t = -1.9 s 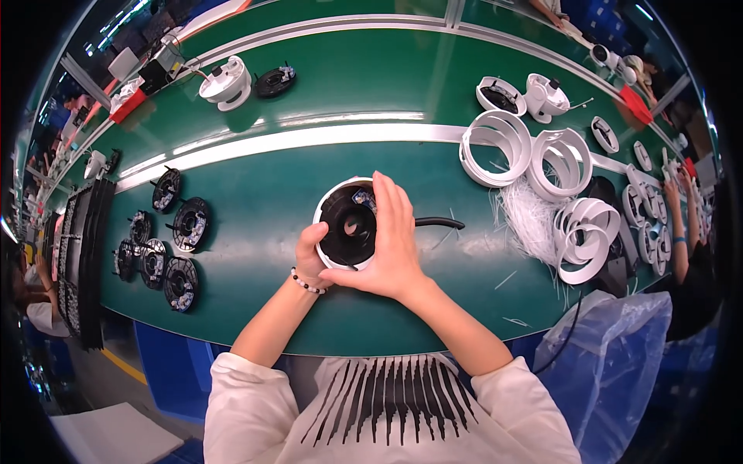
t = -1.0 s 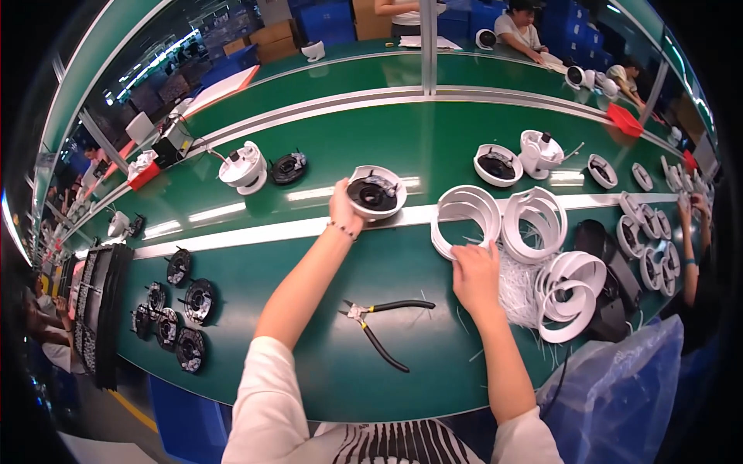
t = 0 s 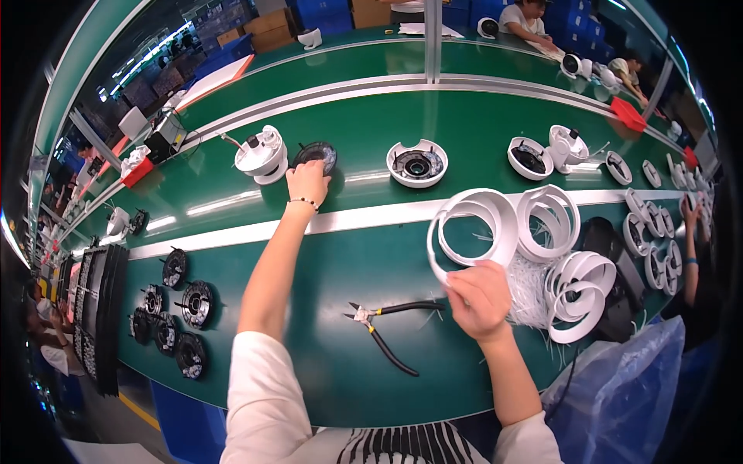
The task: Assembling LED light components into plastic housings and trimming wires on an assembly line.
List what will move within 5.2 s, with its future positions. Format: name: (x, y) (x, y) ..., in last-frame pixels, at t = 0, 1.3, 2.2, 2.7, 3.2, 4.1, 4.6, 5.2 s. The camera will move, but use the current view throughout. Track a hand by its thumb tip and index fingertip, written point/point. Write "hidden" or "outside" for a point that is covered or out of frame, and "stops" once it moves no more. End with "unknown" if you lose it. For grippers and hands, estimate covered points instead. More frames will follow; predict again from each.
black LED disc: (315, 159) (312, 275) (333, 314) (331, 320) (327, 322) (316, 326) (316, 318) (357, 342)
white plastic ring housing: (467, 238) (393, 304) (329, 322) (325, 326) (324, 325) (313, 328) (315, 320) (356, 353)
left hand: (324, 181)/(320, 168) (298, 262)/(297, 250) (290, 278)/(345, 274) (297, 288)/(340, 284) (289, 282)/(344, 284) (301, 298)/(343, 286) (311, 294)/(333, 287) (354, 367)/(356, 333)
right hand: (449, 285)/(454, 281) (405, 332)/(396, 251) (328, 355)/(354, 272) (327, 367)/(344, 281) (326, 364)/(346, 280) (330, 363)/(340, 273) (329, 355)/(346, 265) (391, 341)/(374, 323)

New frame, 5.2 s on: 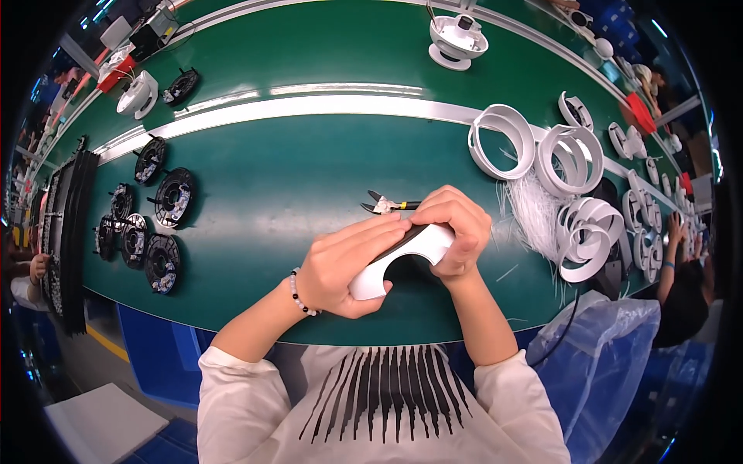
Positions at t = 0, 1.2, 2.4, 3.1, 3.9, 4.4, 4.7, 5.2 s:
black LED disc: (404, 241) (309, 73) (411, 63) stops
white plastic ring housing: (401, 255) (316, 69) (411, 62) stops
white dome camera body with wires: (457, 41) (457, 41) (506, 28) (398, 202) (375, 234) (358, 240) (330, 204) (442, 33)
black and yellow cutting pliers: (392, 206) (392, 220) (394, 216) (498, 165) (399, 173) (413, 147) (483, 140) (472, 184)
left hand: (386, 274)/(401, 230) (281, 62)/(290, 66) (491, 44)/(493, 40) (352, 223)/(357, 167) (351, 232)/(362, 181) (353, 230)/(364, 186) (332, 181)/(355, 161) (383, 59)/(382, 59)
right hand: (466, 240)/(420, 220) (404, 266)/(426, 202) (415, 254)/(423, 212) (526, 227)/(552, 160) (474, 184)/(430, 149) (477, 183)/(455, 133) (495, 206)/(522, 140) (468, 220)/(501, 186)

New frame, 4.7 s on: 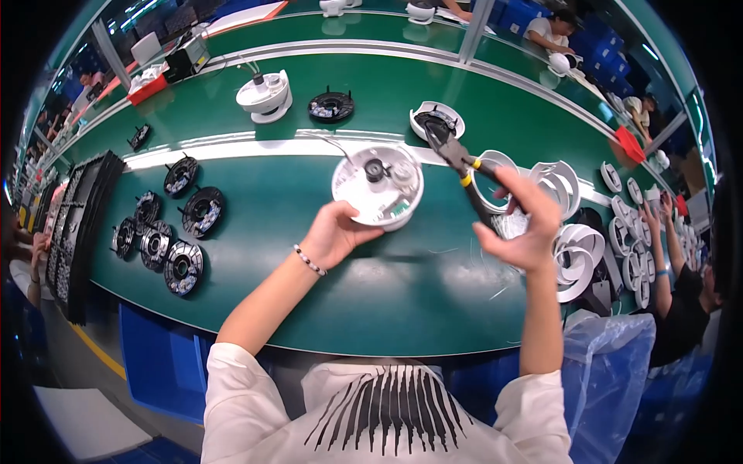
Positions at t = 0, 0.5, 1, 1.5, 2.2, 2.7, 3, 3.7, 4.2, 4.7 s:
white dome camera body with wires: (377, 186) (412, 103) (580, 145) stops
white dome camera body with wires: (265, 96) (265, 96) (265, 96) (265, 96) (320, 94) (364, 168) (373, 198) stops
black and yellow cutting pliers: (470, 173) (474, 213) (461, 220) (452, 229) (449, 222) (457, 205) (431, 200) (437, 206) (438, 203) (440, 198)
black LED disc: (331, 107) (331, 107) (359, 110) (284, 163) (251, 171) stops
left hand: (355, 209)/(373, 196) (397, 115)/(395, 114) (360, 123)/(360, 101) (289, 182)/(287, 166) (324, 99)/(324, 98) (348, 200)/(343, 157) (351, 230)/(347, 186) (350, 233)/(347, 188) (351, 233)/(349, 187) (356, 225)/(349, 185)
right hand: (482, 223)/(498, 170) (464, 245)/(489, 214) (458, 251)/(479, 217) (454, 258)/(472, 224) (453, 253)/(469, 221) (460, 241)/(479, 206) (442, 236)/(451, 196) (446, 243)/(456, 203) (452, 236)/(458, 202) (446, 236)/(459, 200)

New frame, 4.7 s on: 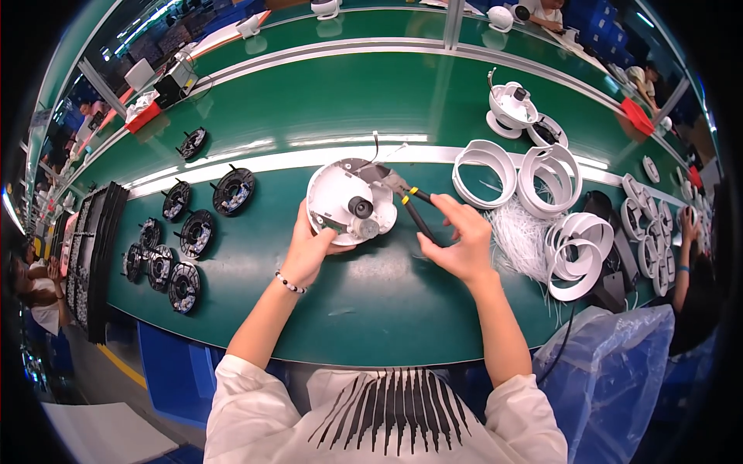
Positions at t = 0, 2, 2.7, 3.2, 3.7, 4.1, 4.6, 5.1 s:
white dome camera body with wires: (351, 203) (489, 106) stops
black and yellow cutting pliers: (412, 198) (367, 259) (362, 267) stops
black LED disc: (193, 143) (241, 126) (233, 127) (336, 160) (295, 205) (276, 204) (287, 194) (366, 196)
white plastic ring housing: (484, 173) (484, 173) (482, 171) (484, 169) (483, 174) (414, 225) (410, 241) (399, 212)
left hand: (334, 233)/(325, 193) (237, 133)/(223, 140) (218, 127)/(205, 128) (306, 176)/(299, 164) (309, 211)/(299, 200) (306, 214)/(298, 207) (310, 218)/(300, 212) (369, 237)/(356, 218)
right hand: (427, 237)/(436, 198) (392, 297)/(386, 250) (460, 208)/(464, 197) (469, 194)/(473, 188) (475, 182)/(481, 183) (375, 233)/(391, 238) (399, 280)/(410, 199) (380, 242)/(445, 172)

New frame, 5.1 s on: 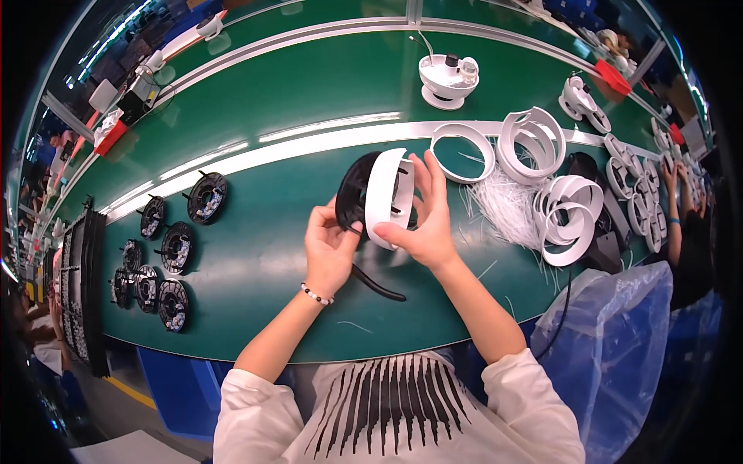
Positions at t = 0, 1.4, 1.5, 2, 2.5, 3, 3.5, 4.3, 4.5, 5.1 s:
black LED disc: (208, 197) (208, 197) (208, 197) (208, 197) (208, 197) (208, 197) (208, 197) (208, 197) (207, 198) (255, 182)
black LED disc: (365, 195) (349, 213) (334, 216) (330, 221) (299, 229) (310, 228) (358, 190) (386, 89) stops
white plastic ring housing: (389, 198) (352, 223) (359, 213) (336, 222) (317, 234) (320, 233) (357, 191) (387, 88) stops
white plastic ring housing: (462, 152) (462, 152) (462, 152) (462, 152) (462, 152) (462, 152) (462, 152) (422, 169) (376, 221) (377, 239)
left hand: (360, 226)/(344, 208) (308, 207)/(357, 197) (300, 207)/(353, 190) (308, 211)/(355, 195) (304, 208)/(365, 202) (306, 206)/(365, 208) (327, 193)/(355, 185) (283, 112)/(273, 103) (204, 173)/(199, 158) (242, 176)/(237, 168)
right hand: (374, 231)/(431, 151) (342, 286)/(382, 180) (351, 278)/(399, 170) (338, 291)/(375, 190) (339, 288)/(357, 193) (349, 292)/(358, 190) (350, 254)/(388, 165) (402, 206)/(408, 196) (355, 259)/(362, 255) (383, 284)/(370, 200)

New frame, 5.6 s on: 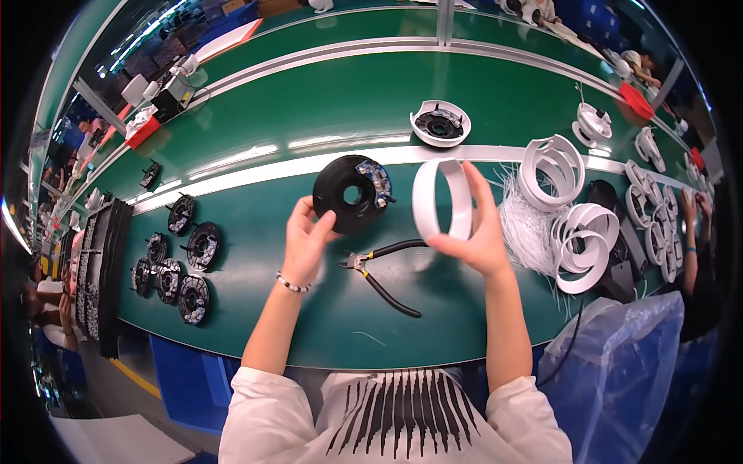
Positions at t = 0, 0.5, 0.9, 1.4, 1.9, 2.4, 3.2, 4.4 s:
black LED disc: (352, 194) (379, 225) (362, 241) (359, 244) (355, 250) (363, 236) (363, 119) (385, 119)
white plastic ring housing: (442, 203) (397, 225) (375, 236) (359, 244) (354, 251) (361, 237) (364, 119) (386, 117)
black LED disc: (203, 246) (203, 246) (203, 246) (203, 246) (203, 246) (203, 246) (203, 246) (269, 213)
white plastic ring housing: (582, 262) (582, 262) (582, 262) (582, 262) (582, 262) (582, 262) (582, 256) (422, 231)
left hand: (332, 211)/(329, 200) (339, 250)/(366, 211) (322, 229)/(369, 221) (303, 223)/(375, 218) (317, 221)/(371, 225) (322, 230)/(362, 210) (347, 111)/(336, 121) (273, 195)/(259, 184)
right hand: (431, 241)/(463, 164) (379, 270)/(428, 189) (359, 290)/(410, 195) (350, 298)/(396, 203) (354, 304)/(385, 202) (343, 292)/(390, 202) (560, 280)/(565, 268) (387, 246)/(396, 240)

